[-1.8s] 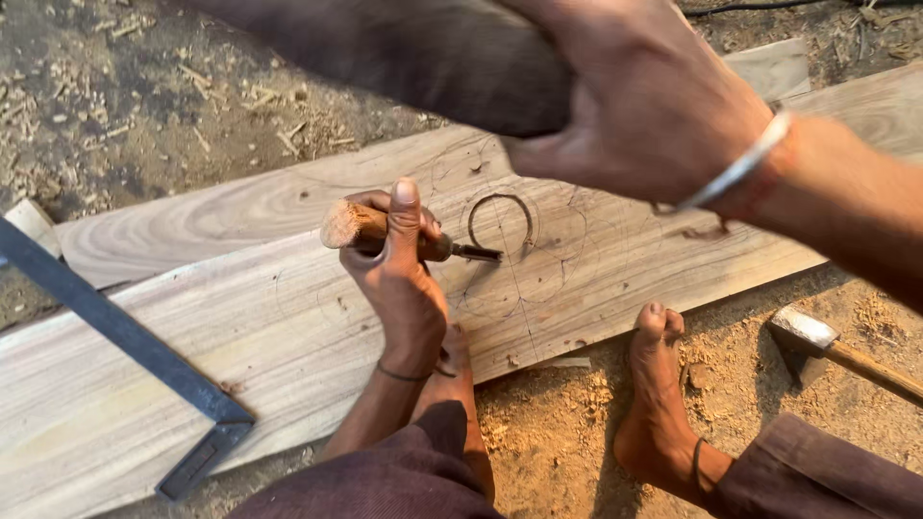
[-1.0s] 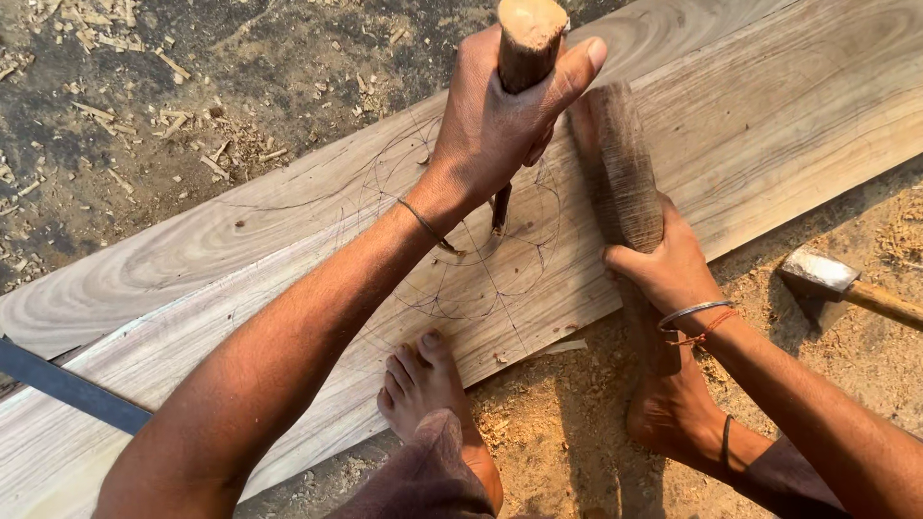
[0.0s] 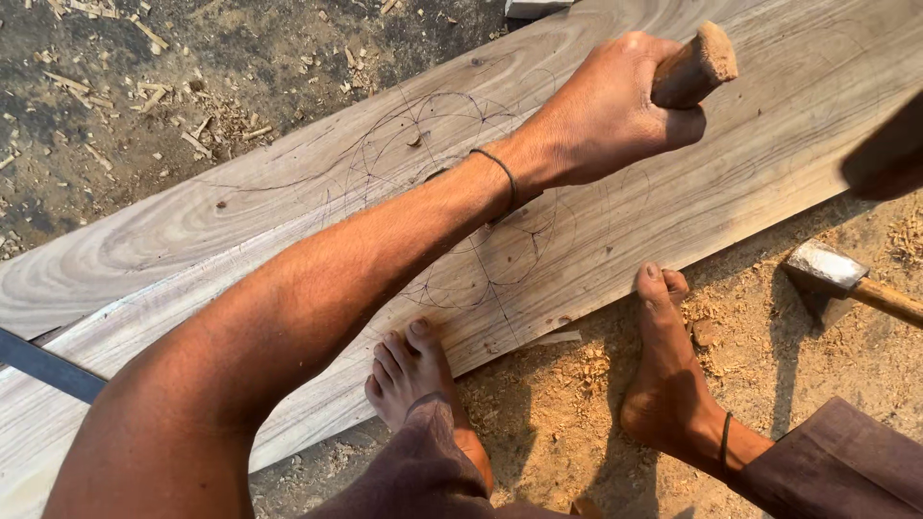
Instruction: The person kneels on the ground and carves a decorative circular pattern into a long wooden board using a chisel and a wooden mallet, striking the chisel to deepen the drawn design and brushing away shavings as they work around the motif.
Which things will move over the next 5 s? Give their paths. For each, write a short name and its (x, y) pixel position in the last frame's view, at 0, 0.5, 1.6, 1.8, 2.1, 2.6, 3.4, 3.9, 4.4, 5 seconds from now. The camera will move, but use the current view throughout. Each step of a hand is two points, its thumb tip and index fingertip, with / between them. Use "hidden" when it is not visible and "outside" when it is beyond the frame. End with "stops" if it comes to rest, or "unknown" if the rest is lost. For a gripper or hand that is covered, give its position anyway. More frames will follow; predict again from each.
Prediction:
wooden-handled chisel: (613, 133) (618, 136) (609, 171) (606, 169) (615, 167) (560, 177) (615, 180) (625, 195) (623, 208) (619, 223)
dark wooden mallet: (887, 156) (837, 71) (803, 130) (789, 139) (889, 183) (892, 193) (795, 202) (873, 258) (861, 266) (878, 286)
left hand: (691, 125)/(662, 116) (692, 127)/(666, 121) (677, 174)/(653, 170) (682, 171)/(644, 168) (672, 175)/(640, 167) (632, 200)/(627, 192) (682, 190)/(652, 180) (674, 215)/(659, 199) (664, 231)/(641, 212) (661, 255)/(638, 230)
right hand: (658, 276)/(658, 282) (724, 190)/(767, 156) (769, 191)/(843, 67) (764, 206)/(847, 85) (784, 203)/(862, 109) (869, 152)/(865, 158) (734, 246)/(783, 188) (795, 296)/(801, 280) (762, 271)/(848, 199) (751, 301)/(867, 207)

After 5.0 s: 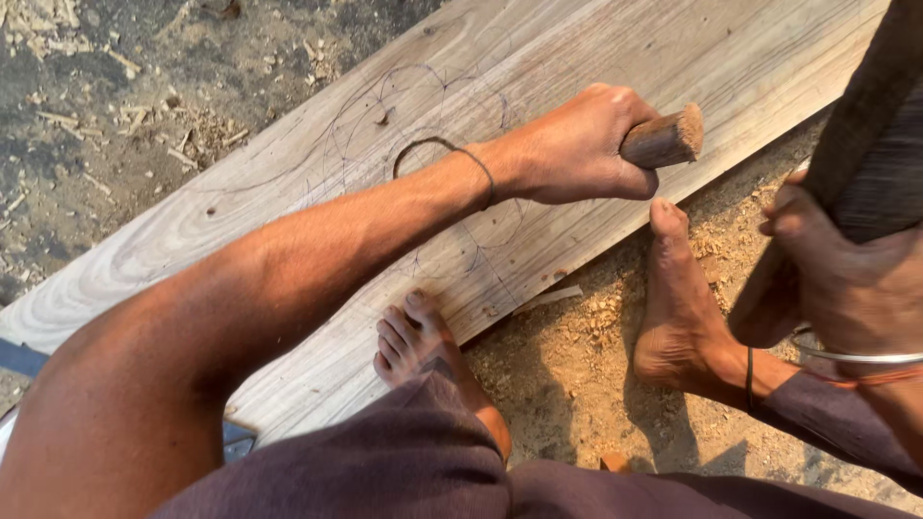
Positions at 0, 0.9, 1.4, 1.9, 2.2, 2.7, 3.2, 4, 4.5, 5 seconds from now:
wooden-handled chisel: (594, 163) (580, 200) outside outside outside (270, 89) (286, 95) (294, 98) stops
dark wooden mallet: (861, 173) (753, 215) (705, 176) (671, 112) (676, 111) (678, 106) stops
left hand: (640, 188)/(615, 167) (629, 230)/(622, 222) outside outside outside (245, 23)/(261, 46) (268, 23)/(280, 57) (280, 27)/(290, 50) stops
right hand: (736, 216)/(836, 92) (715, 282)/(810, 160) (676, 223)/(725, 120) (662, 165)/(685, 71) (667, 160)/(688, 78) stops

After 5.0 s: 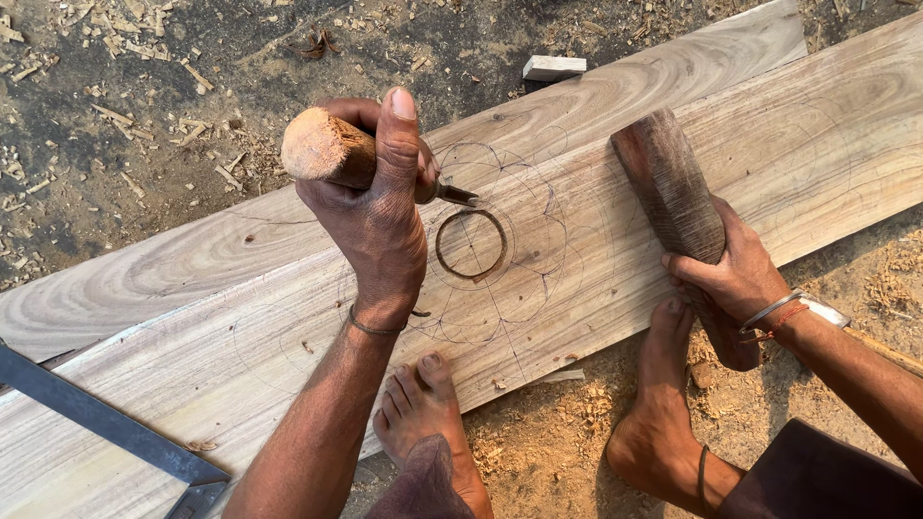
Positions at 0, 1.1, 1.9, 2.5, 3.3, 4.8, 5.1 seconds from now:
left hand: (400, 111)/(394, 127) (379, 111)/(381, 135) stops

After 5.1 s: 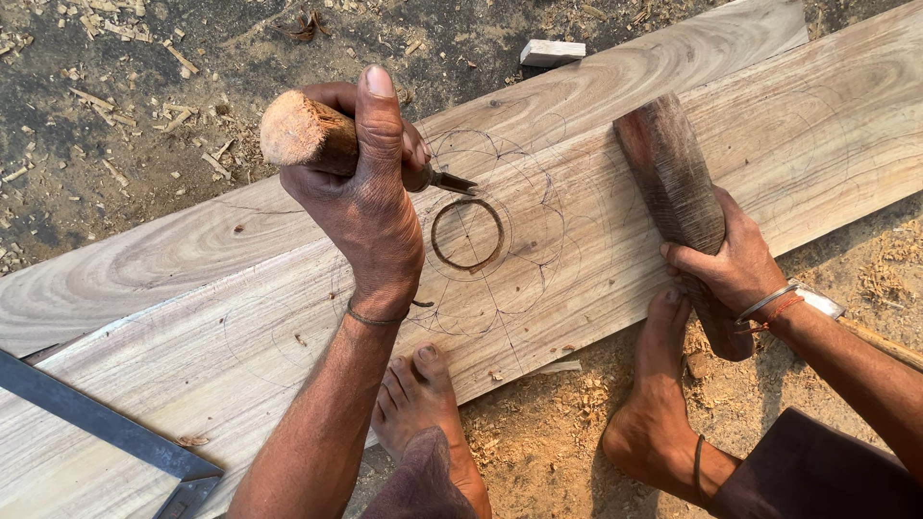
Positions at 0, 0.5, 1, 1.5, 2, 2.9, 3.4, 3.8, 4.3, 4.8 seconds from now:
left hand: (374, 89)/(379, 118) (375, 93)/(379, 119) (375, 96)/(378, 121) (377, 95)/(380, 121) (373, 97)/(375, 119) (374, 96)/(374, 122) (369, 94)/(371, 124) (369, 95)/(371, 126) (356, 96)/(359, 129) (349, 93)/(353, 125)

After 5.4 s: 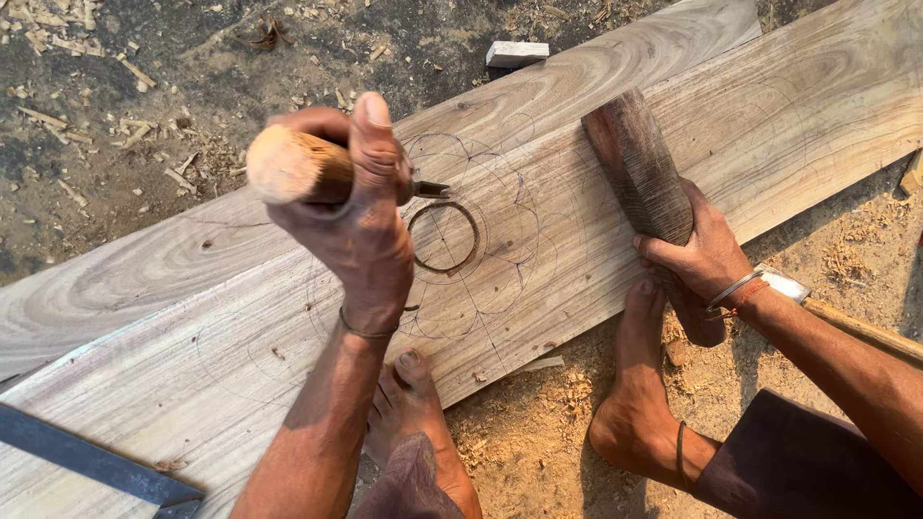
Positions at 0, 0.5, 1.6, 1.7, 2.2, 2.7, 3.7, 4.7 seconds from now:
wooden-handled chisel: (353, 176) (387, 149) (365, 150) (365, 148) (359, 123) (377, 122) (398, 99) (439, 94)
dark wooden mallet: (653, 202) hidden (396, 28) (373, 30) (312, 35) (249, 40) (255, 16) hidden
left hand: (370, 118)/(366, 127) (415, 80)/(402, 109) (369, 93)/(364, 107) (362, 80)/(367, 114) (358, 51)/(362, 78) (374, 37)/(379, 84) (405, 15)/(403, 75) (467, 8)/(457, 63)
right hand: (642, 248)/(665, 185) (620, 127)/outside (631, 314)/(659, 275) (638, 307)/(655, 297) (617, 323)/(649, 286) (615, 322)/(647, 287) (614, 325)/(646, 288) (608, 330)/(640, 290)

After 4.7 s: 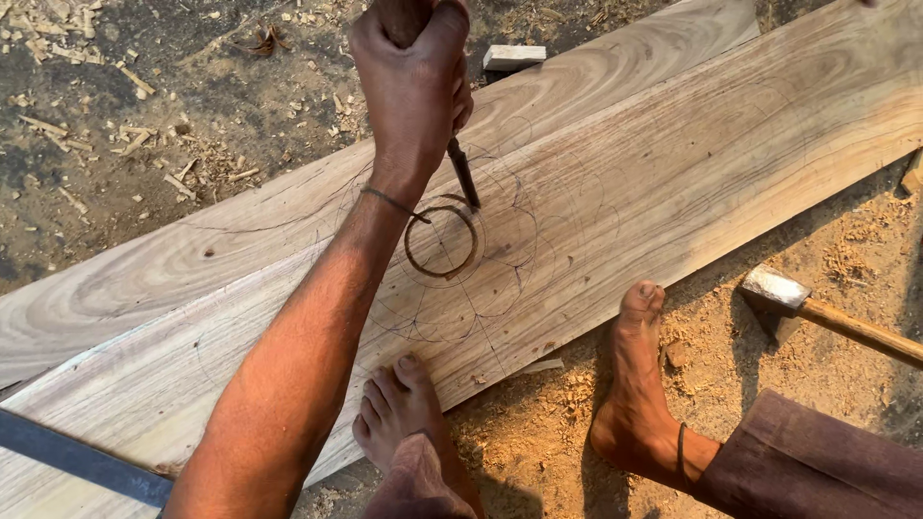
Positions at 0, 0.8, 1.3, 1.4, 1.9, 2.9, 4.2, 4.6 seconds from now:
wooden-handled chisel: (434, 95) (451, 105) (464, 104) (467, 106) (480, 108) (510, 114) (546, 127) (553, 132)
dark wooden mallet: hidden hidden hidden hidden (810, 33) (871, 44) (895, 62) (915, 101)
left hand: (461, 9)/(451, 64) (478, 10)/(466, 76) (495, 21)/(476, 77) (501, 19)/(481, 77) (525, 21)/(500, 78) (566, 49)/(539, 85) (608, 87)/(578, 109) (615, 98)/(588, 111)
right hand: (608, 329)/(639, 288) (603, 333)/(635, 290) (600, 337)/(632, 292) (600, 338)/(632, 293) (599, 339)/(631, 292) (599, 339)/(632, 290) (733, 126)/outside (757, 136)/outside

